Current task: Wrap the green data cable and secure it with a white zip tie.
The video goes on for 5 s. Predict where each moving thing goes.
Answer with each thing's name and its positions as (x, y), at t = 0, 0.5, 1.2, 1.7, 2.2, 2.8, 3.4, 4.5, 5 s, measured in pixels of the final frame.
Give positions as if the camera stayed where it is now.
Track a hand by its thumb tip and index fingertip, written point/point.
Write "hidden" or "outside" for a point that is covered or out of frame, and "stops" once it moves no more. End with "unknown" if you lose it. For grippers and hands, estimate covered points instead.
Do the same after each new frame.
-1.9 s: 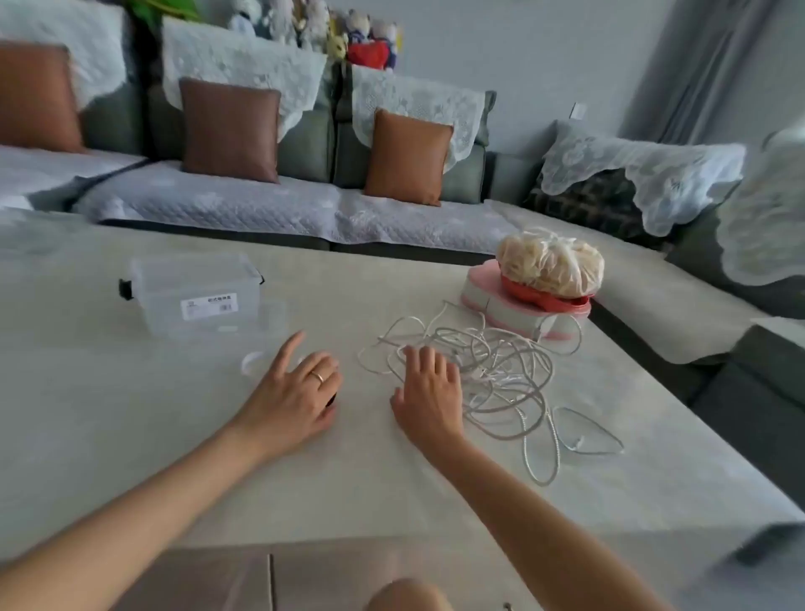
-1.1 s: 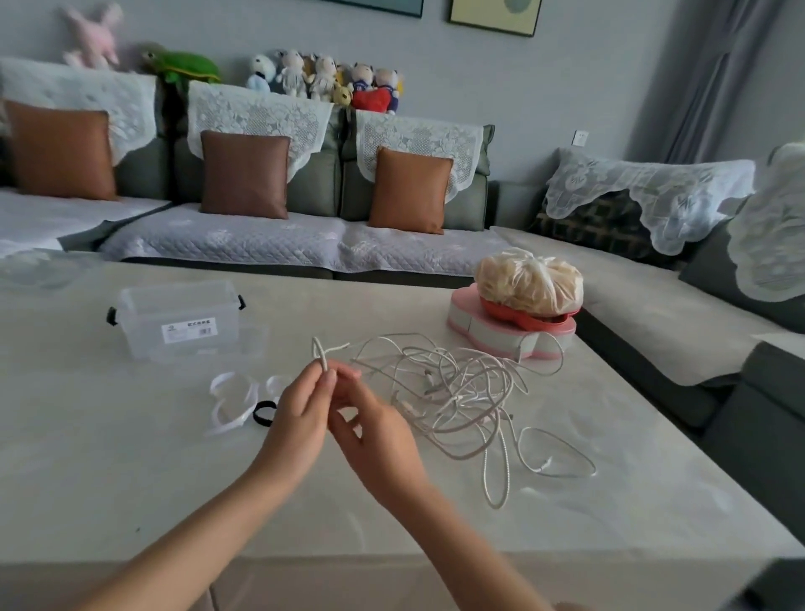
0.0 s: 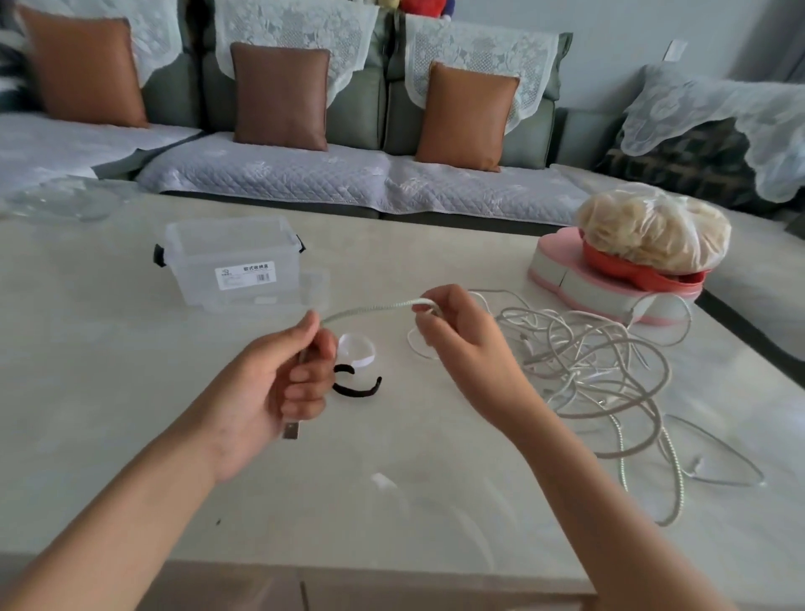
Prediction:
pale green braided data cable: (371, 310) (367, 318) (358, 354) (364, 363) (401, 366) (422, 352) (405, 388) (406, 347) (363, 360)
left hand: (323, 316)/(325, 356) (319, 289)/(345, 293) (366, 302)/(384, 294) (367, 326)/(376, 321) (401, 340)/(430, 329) (434, 369)/(456, 376) (427, 368)/(457, 375) (400, 343)/(444, 378) (355, 301)/(376, 268)
right hand: (415, 314)/(415, 319) (397, 365)/(395, 375) (402, 395)/(352, 375) (413, 365)/(381, 351) (411, 368)/(419, 325) (422, 349)/(404, 337) (434, 338)/(410, 332) (421, 341)/(408, 353) (409, 379)/(378, 363)

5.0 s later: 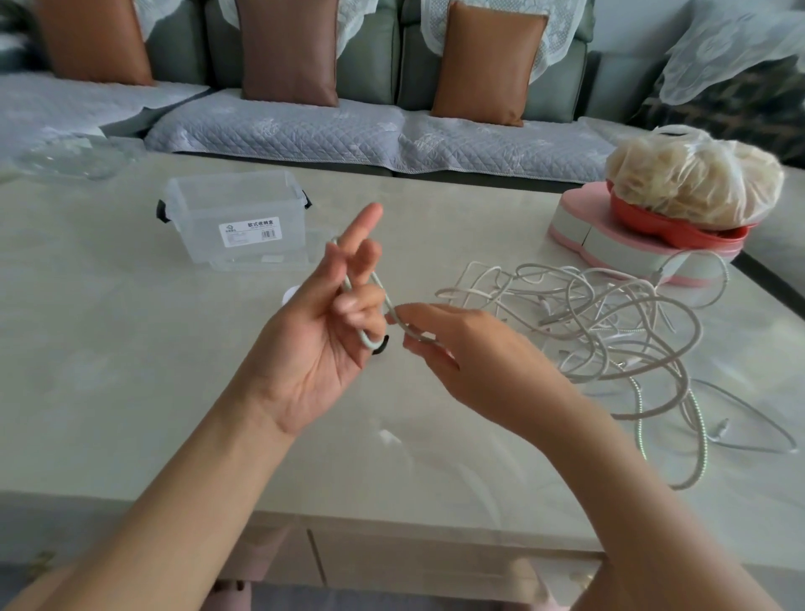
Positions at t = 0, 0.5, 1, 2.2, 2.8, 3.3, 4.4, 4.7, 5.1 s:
pale green braided data cable: (366, 315) (356, 300) (335, 298) (402, 360) (395, 370) (387, 326) (336, 297) (329, 300) (338, 304)
left hand: (353, 247)/(379, 214) (330, 233)/(371, 204) (306, 233)/(343, 211) (425, 306)/(465, 306) (430, 327)/(476, 367) (404, 296)/(465, 283) (353, 262)/(365, 217) (344, 267)/(354, 219) (353, 263)/(362, 228)
right hand: (413, 334)/(381, 318) (435, 347)/(394, 346) (409, 342)/(370, 337) (441, 320)/(422, 304) (435, 310)/(419, 307) (436, 309)/(420, 327) (420, 353)/(391, 359) (390, 344)/(381, 353) (383, 353)/(379, 362)

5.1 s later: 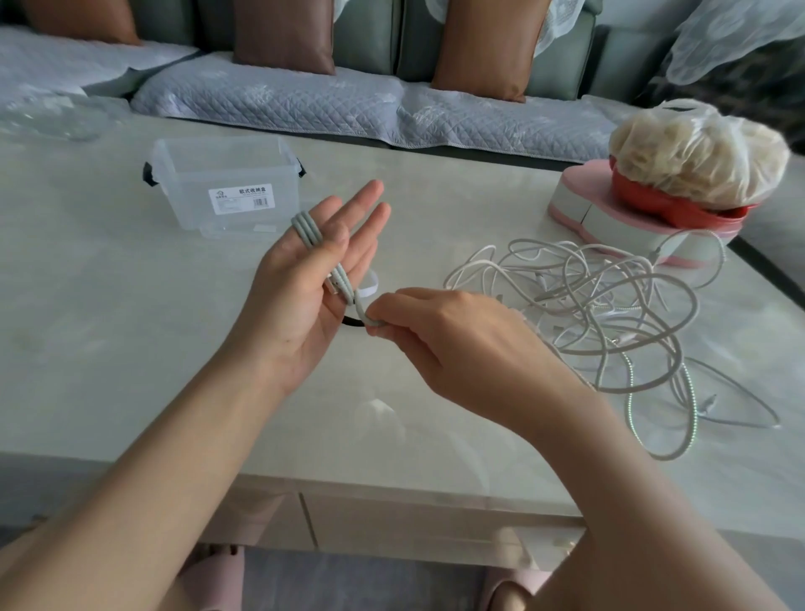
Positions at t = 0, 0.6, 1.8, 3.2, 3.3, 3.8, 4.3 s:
pale green braided data cable: (332, 270) (362, 276) (383, 343) (324, 282) (323, 279) (327, 286) (342, 284)
left hand: (348, 227)/(358, 192) (387, 268)/(393, 223) (403, 308)/(469, 313) (330, 221)/(378, 198) (311, 217)/(365, 190) (323, 227)/(347, 207) (339, 225)/(386, 202)
right hand: (377, 320)/(374, 329) (419, 298)/(380, 295) (421, 293)/(401, 291) (389, 317)/(386, 315) (402, 329)/(380, 319) (358, 322)/(360, 290) (350, 325)/(360, 320)

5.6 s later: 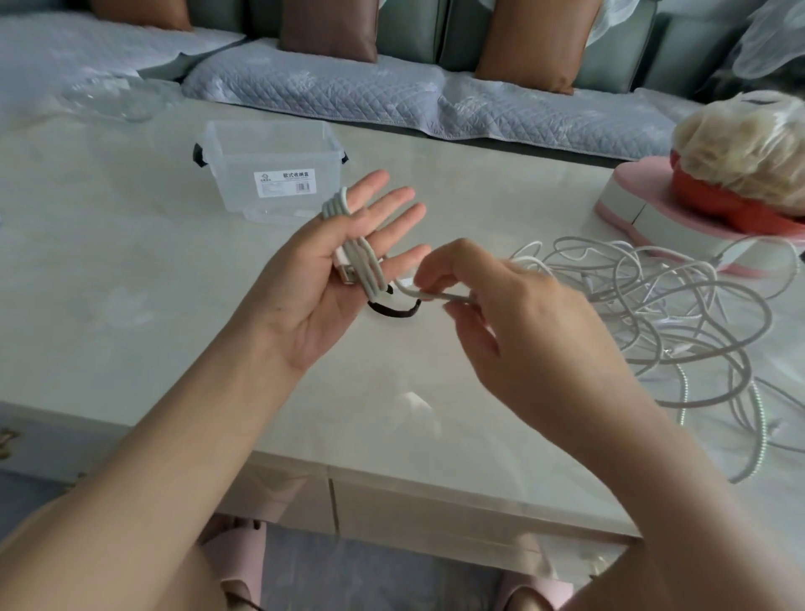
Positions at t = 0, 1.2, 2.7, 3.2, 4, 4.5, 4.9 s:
pale green braided data cable: (358, 256) (422, 317) (402, 303) (380, 280) (385, 285) (404, 322) (416, 333)
left hand: (382, 216)/(400, 176) (480, 322)/(511, 290) (434, 256)/(487, 229) (406, 242)/(435, 197) (408, 255)/(429, 227) (447, 272)/(481, 288) (444, 312)/(497, 309)
right hand: (461, 310)/(425, 278) (478, 302)/(445, 290) (450, 317)/(449, 315) (450, 331)/(432, 331) (430, 331)/(421, 333) (467, 296)/(443, 293) (465, 293)/(453, 287)

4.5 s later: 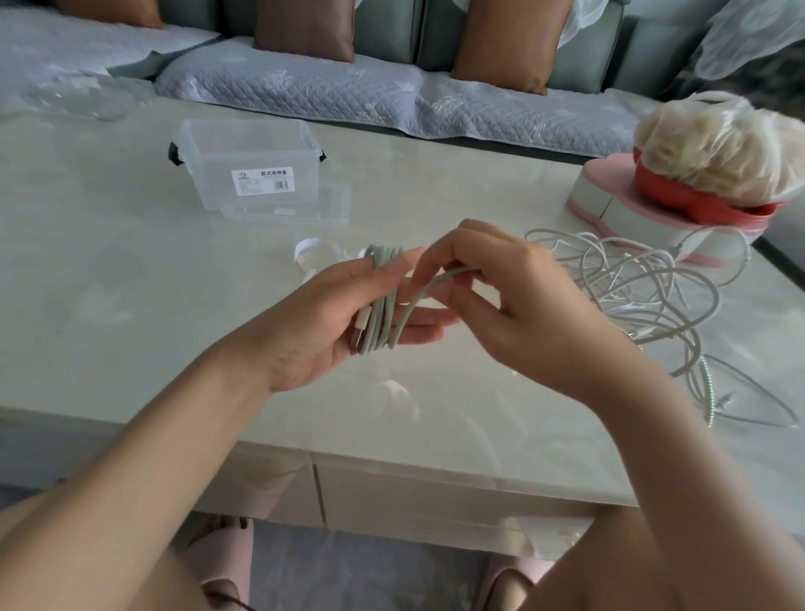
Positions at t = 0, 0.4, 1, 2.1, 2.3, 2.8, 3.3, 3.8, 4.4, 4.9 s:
pale green braided data cable: (380, 309) (392, 319) (391, 324) (351, 284) (355, 277) (345, 264) (363, 274) (389, 309) (397, 333) (417, 317)
left hand: (419, 260)/(452, 275) (417, 298)/(467, 294) (405, 288)/(468, 304) (372, 248)/(428, 260) (362, 239)/(407, 242) (342, 202)/(395, 200) (380, 238)/(414, 221) (419, 262)/(455, 287) (429, 289)/(475, 341) (422, 257)/(437, 324)
right hand: (439, 283)/(416, 280) (437, 281)/(425, 274) (431, 289)/(424, 282) (413, 281)/(393, 294) (403, 292)/(382, 286) (386, 304)/(379, 291) (381, 299)/(382, 319) (410, 274)/(411, 261) (430, 286)/(387, 312) (423, 269)/(412, 298)

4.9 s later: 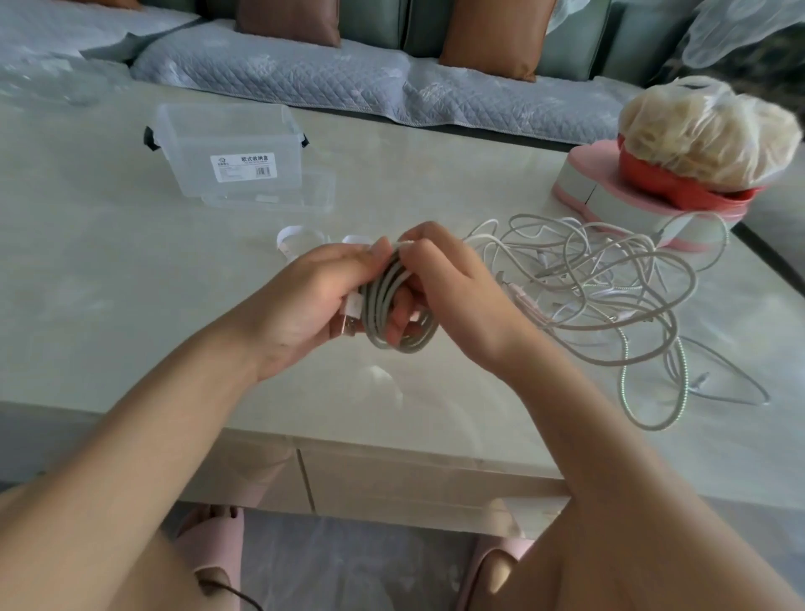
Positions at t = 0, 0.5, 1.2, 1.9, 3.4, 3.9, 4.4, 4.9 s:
pale green braided data cable: (396, 300) (415, 272) (414, 271) (409, 258) (386, 273) (390, 270) (381, 276) (379, 276)
left hand: (400, 239)/(415, 306) (376, 231)/(396, 266) (424, 237)/(445, 257) (400, 252)/(421, 208) (360, 271)/(413, 247) (407, 265)/(407, 270) (428, 327)/(394, 288) (381, 301)/(367, 298)
right hand: (402, 252)/(392, 281) (432, 223)/(399, 231) (444, 236)/(408, 222) (417, 217)/(397, 209) (396, 232)/(376, 217) (408, 231)/(385, 224) (383, 246)/(359, 235) (387, 246)/(369, 222)

